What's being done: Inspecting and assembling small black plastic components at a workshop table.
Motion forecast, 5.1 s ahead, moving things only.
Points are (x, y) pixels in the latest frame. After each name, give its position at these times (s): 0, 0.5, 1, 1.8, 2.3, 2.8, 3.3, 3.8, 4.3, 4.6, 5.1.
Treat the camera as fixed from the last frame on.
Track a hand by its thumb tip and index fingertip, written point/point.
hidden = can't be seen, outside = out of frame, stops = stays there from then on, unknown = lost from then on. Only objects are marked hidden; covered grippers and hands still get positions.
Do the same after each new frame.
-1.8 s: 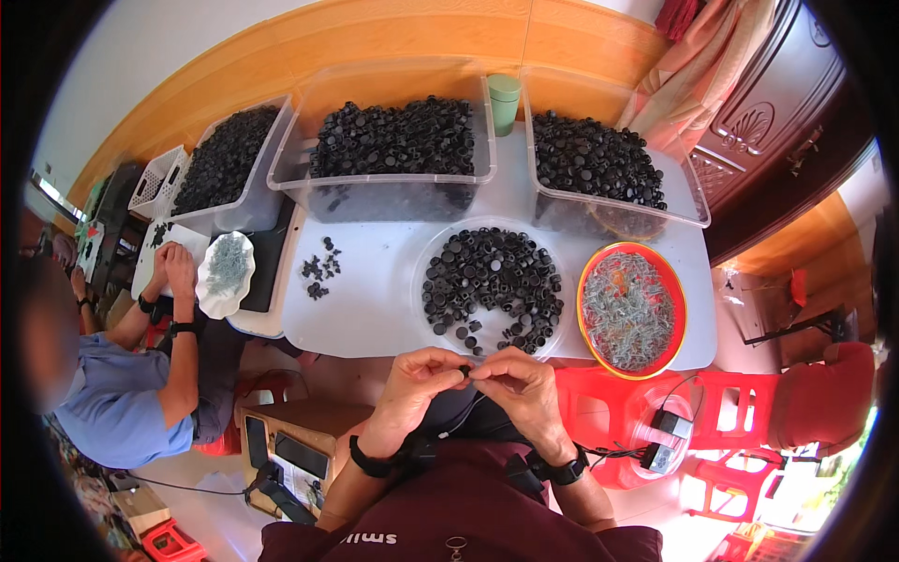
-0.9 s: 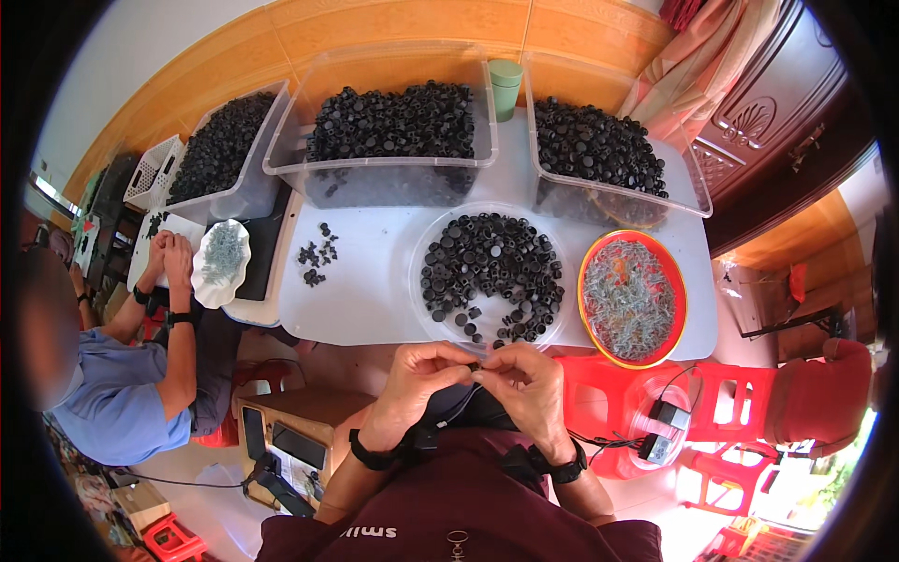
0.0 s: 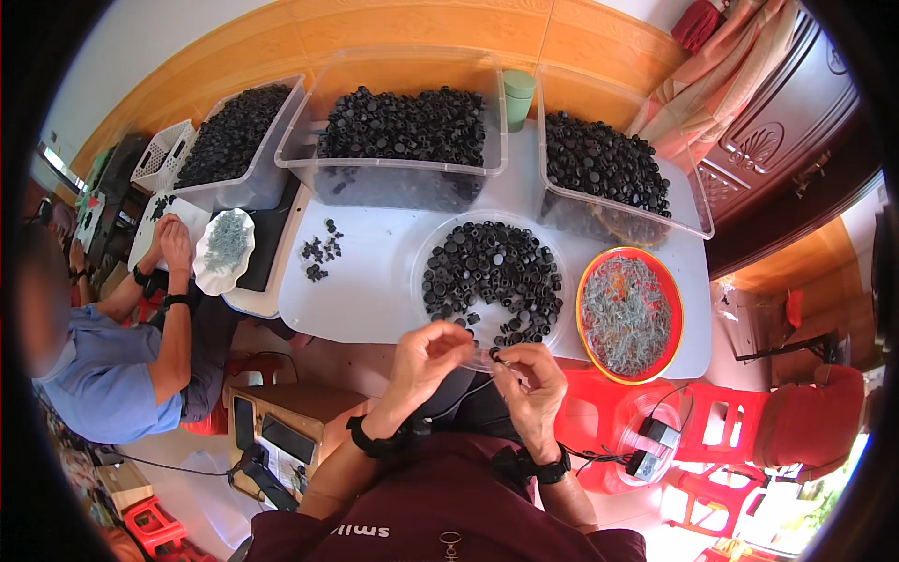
small black plastic cap: (496, 357) (511, 360) (513, 362) (487, 361) (474, 361) (475, 361) (475, 362) stops
round black plastic housing: hidden (472, 319) (465, 325) (464, 351) (467, 354) (468, 355) (470, 356) (473, 362) stops
left hand: (473, 351)/(473, 343) (472, 324)/(477, 315) (473, 335)/(475, 317) (449, 345)/(462, 333) (452, 351)/(464, 338) (456, 353)/(468, 340) (457, 353)/(468, 340) (463, 365)/(474, 349) stops
right hand: (495, 368)/(502, 359) (506, 369)/(514, 361) (503, 367)/(511, 355) (484, 372)/(490, 355) (474, 371)/(482, 356) (474, 370)/(482, 354) (474, 371)/(484, 356) (475, 375)/(488, 366) stops

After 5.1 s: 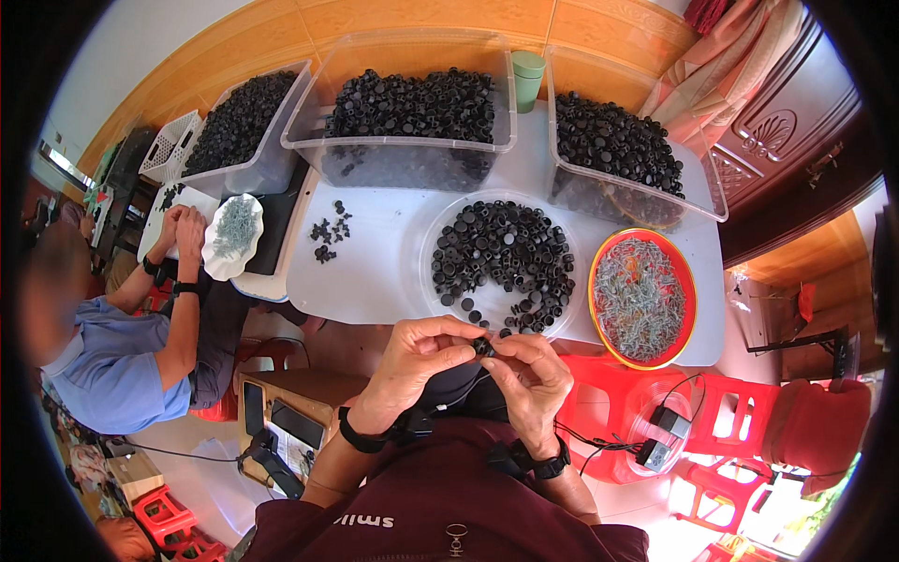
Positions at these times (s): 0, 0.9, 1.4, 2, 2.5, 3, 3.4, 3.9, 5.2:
right hand: (486, 361)/(496, 344) (480, 361)/(496, 350) (481, 359)/(492, 348) (477, 362)/(489, 349) (469, 365)/(484, 352) (471, 359)/(486, 351) (474, 355)/(489, 350) (476, 358)/(486, 353) (476, 349)/(478, 331)

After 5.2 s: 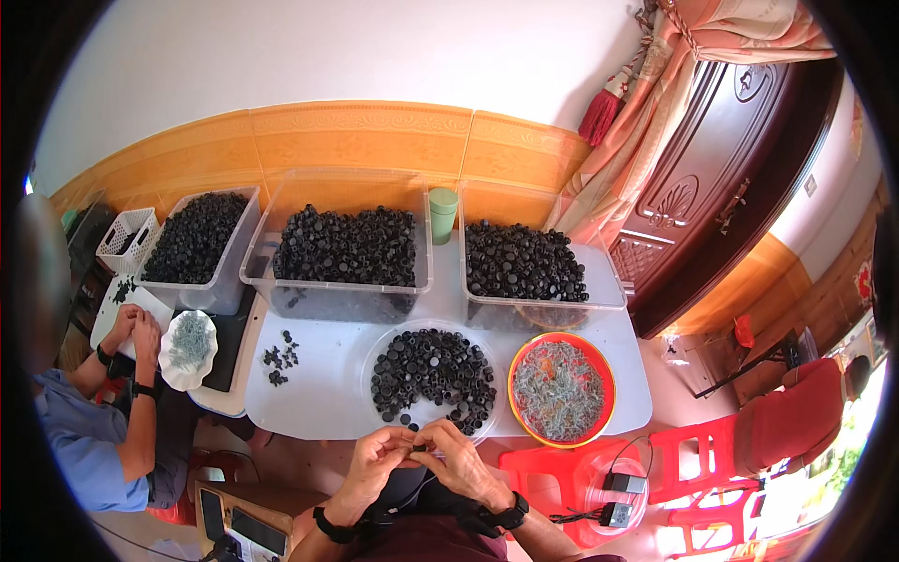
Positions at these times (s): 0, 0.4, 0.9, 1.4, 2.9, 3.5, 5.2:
right hand: (419, 455)/(418, 440) (417, 454)/(424, 438) (418, 457)/(429, 439) (420, 457)/(424, 436) (462, 425)/(460, 420) (450, 437)/(439, 428) (563, 398)/(563, 383)

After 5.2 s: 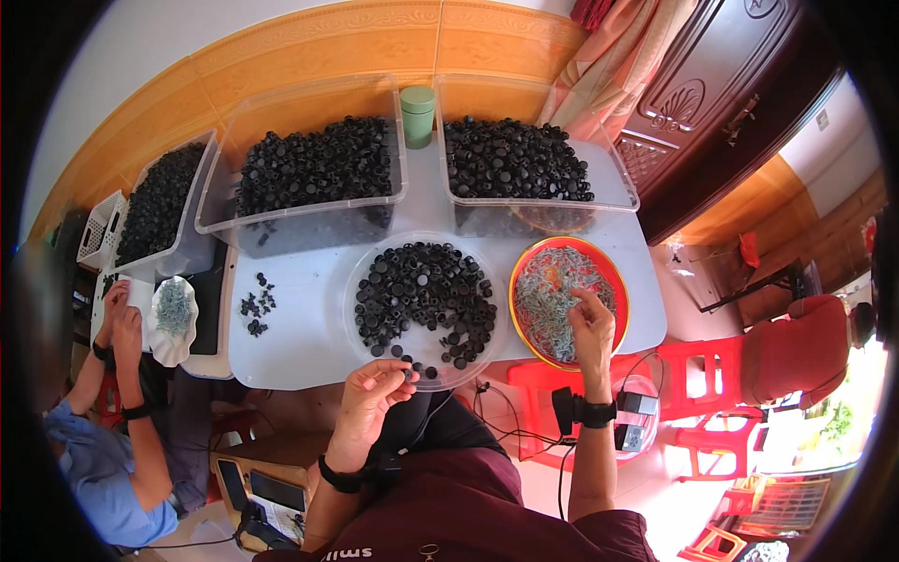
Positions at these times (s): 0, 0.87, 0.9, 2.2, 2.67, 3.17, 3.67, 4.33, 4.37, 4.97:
small black plastic cap: (412, 377) (409, 383) (409, 383) (423, 381) (487, 346) (462, 361) (458, 365) (415, 379) stops
thin metal spring: hidden (417, 385) (417, 386) (424, 384) (483, 347) (460, 365) (454, 369) hidden hidden hidden
round black plastic housing: hidden hidden hidden hidden hidden (400, 335) (398, 345) (405, 374) stops
left hand: (398, 373)/(404, 365) (396, 386)/(402, 373) (397, 387)/(402, 373) (409, 378)/(414, 370) (381, 360)/(380, 346) (396, 359)/(406, 344) (397, 352)/(394, 339) (390, 375)/(400, 360) (391, 375)/(400, 360) (400, 380)/(408, 360)
right hand: (572, 311)/(571, 295) (423, 379)/(423, 375) (422, 380)/(421, 376) (426, 387)/(425, 373) (484, 357)/(486, 344) (469, 371)/(471, 353) (459, 374)/(460, 357) (418, 390)/(420, 375) stops

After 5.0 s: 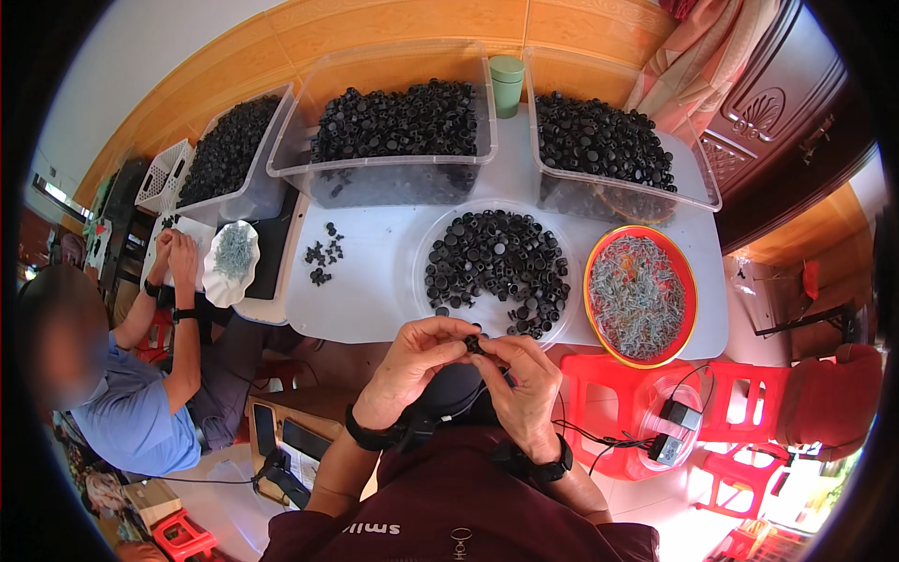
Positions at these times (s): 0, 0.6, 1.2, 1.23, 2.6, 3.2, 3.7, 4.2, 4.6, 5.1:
left hand: (462, 347)/(473, 328) (460, 348)/(473, 330) (466, 352)/(477, 333) (466, 352)/(477, 333) (470, 362)/(483, 340) (470, 361)/(483, 343) (471, 361)/(483, 346) (464, 351)/(470, 343) (466, 348)/(478, 335) (467, 344)/(481, 335)
right hand: (479, 358)/(485, 342) (485, 360)/(489, 345) (478, 362)/(486, 347) (478, 362)/(487, 348) (482, 371)/(495, 365) (487, 372)/(489, 366) (484, 368)/(490, 359) (477, 359)/(481, 347) (476, 353)/(483, 344) (475, 349)/(479, 337)

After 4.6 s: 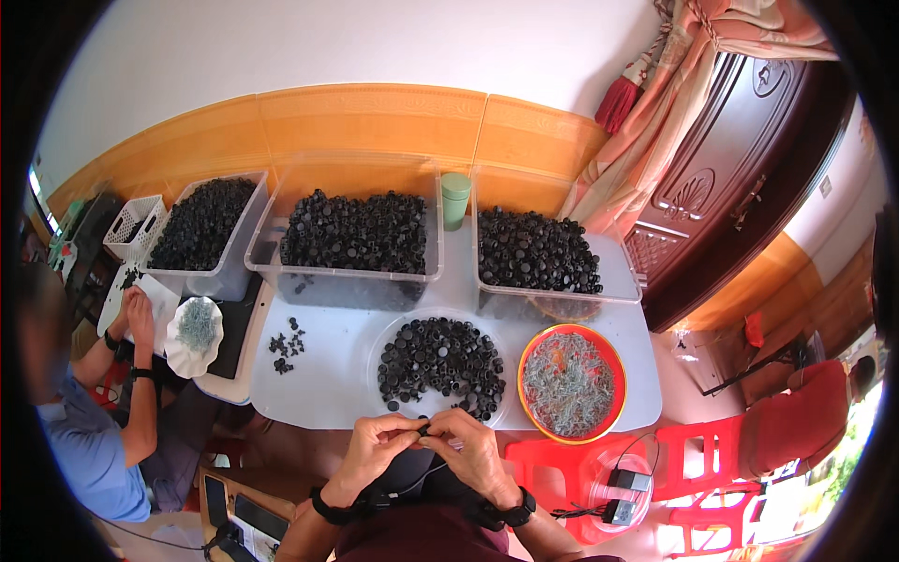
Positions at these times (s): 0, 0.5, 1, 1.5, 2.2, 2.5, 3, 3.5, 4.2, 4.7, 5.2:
small black plastic cap: (424, 430) (425, 432) (422, 428) (530, 305) hidden hidden hidden hidden hidden hidden hidden
round black plastic housing: (423, 430) (424, 432) (421, 428) (530, 304) hidden hidden hidden hidden hidden hidden hidden
small black plastic cap: hidden hidden hidden (439, 433) (430, 426) (436, 422) (422, 425) (409, 427) stops
left hand: (416, 434)/(426, 424) (416, 431)/(428, 424) (413, 428)/(427, 421) (391, 431)/(399, 413) (388, 428)/(396, 418) (408, 433)/(413, 421) (421, 439)/(424, 429) (400, 428)/(411, 420) stops
right hand: (425, 439)/(431, 430) (424, 436)/(427, 425) (424, 432)/(428, 422) (529, 318)/(538, 302) (437, 429)/(434, 422) (439, 428)/(436, 416) (432, 447)/(420, 425) (510, 412)/(508, 403) (557, 376)/(559, 372) (572, 380)/(572, 376) (582, 380)/(581, 367)

